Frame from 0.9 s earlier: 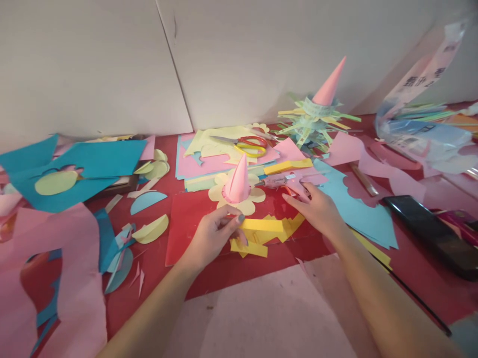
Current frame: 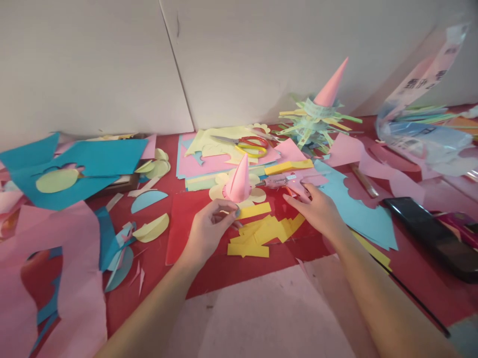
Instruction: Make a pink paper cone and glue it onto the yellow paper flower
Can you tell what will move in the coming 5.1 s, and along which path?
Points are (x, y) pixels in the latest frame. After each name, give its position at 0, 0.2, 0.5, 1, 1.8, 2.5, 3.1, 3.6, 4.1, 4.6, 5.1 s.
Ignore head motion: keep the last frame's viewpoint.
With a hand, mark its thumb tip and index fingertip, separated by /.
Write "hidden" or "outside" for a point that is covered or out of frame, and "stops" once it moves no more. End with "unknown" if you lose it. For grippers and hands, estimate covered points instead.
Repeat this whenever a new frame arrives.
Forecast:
yellow paper strip: (253, 211) (243, 206) (245, 212) (248, 221) (248, 221) (248, 221) (248, 221) (248, 221) (248, 221) (248, 223) (252, 225)
pink hot glue gun: (292, 183) (293, 184) (293, 184) (290, 187) (284, 188) (279, 190) (278, 190) (281, 189) (292, 186) stops
left hand: (237, 212)/(235, 212) (233, 210)/(232, 206) (238, 222)/(249, 222) (229, 214)/(232, 208) (226, 213)/(233, 206) (235, 218)/(232, 209) (235, 218)/(231, 210) (233, 216)/(231, 210) (228, 215)/(231, 209) (228, 215)/(232, 210) (226, 219)/(231, 209)
right hand: (286, 196)/(297, 192) (287, 196)/(299, 196) (289, 200)/(296, 192) (288, 201)/(294, 195) (284, 204)/(292, 192) (279, 206)/(285, 196) (280, 204)/(286, 195) (283, 205)/(290, 193) (292, 193)/(304, 186) (263, 221)/(252, 216) (257, 228)/(247, 219)

